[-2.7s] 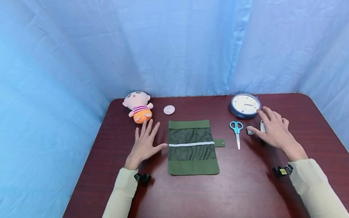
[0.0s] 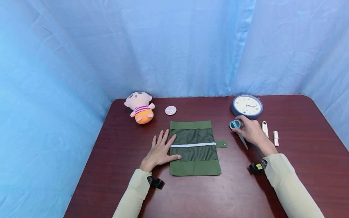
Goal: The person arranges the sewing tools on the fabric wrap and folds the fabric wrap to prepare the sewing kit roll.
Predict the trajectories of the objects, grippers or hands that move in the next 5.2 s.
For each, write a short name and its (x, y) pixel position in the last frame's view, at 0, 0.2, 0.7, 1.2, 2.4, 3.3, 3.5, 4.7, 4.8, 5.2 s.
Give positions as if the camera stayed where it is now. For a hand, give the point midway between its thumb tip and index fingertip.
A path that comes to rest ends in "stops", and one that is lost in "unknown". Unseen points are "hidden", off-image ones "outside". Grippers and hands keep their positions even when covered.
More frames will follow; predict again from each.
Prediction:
blue-handled scissors: (239, 133) (239, 132) (236, 129) (230, 126) (197, 125) (187, 128) (185, 130) (184, 144) stops
right hand: (236, 124) (237, 122) (237, 118) (233, 115) (203, 116) (193, 118) (190, 121) (187, 132) stops

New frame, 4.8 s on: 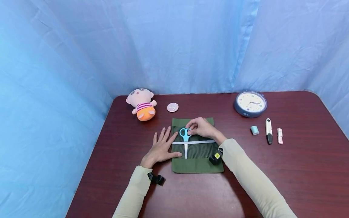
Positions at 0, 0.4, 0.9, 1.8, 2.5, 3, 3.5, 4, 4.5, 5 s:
right hand: (189, 130) (189, 132) (189, 134) (188, 136) (193, 131) (216, 121) (236, 117) (249, 120) (255, 128) (254, 129)

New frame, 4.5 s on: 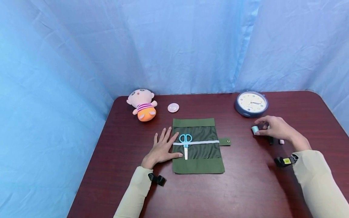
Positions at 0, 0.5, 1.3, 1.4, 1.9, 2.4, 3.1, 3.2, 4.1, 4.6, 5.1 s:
light blue thread spool: (255, 130) (255, 129) (240, 127) (237, 126) (223, 127) (210, 129) (199, 133) (199, 133) (195, 138) stops
right hand: (256, 128) (255, 129) (241, 128) (238, 127) (225, 128) (212, 130) (202, 135) (201, 135) (198, 137) stops

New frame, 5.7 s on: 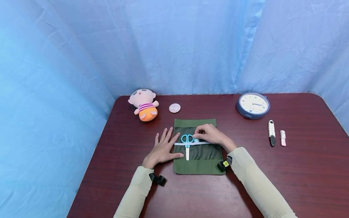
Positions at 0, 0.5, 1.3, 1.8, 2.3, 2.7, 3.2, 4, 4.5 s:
left hand: (184, 143) (185, 140) (195, 139) (195, 139) (197, 132) (200, 134) (198, 138) (198, 138) unknown

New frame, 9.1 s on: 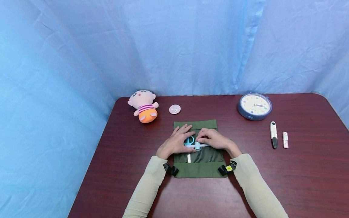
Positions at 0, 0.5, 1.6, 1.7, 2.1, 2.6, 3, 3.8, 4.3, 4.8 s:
right hand: (199, 140) (201, 134) (235, 127) (241, 127) (265, 123) (275, 123) (278, 132) (275, 144) (277, 145) (279, 142)

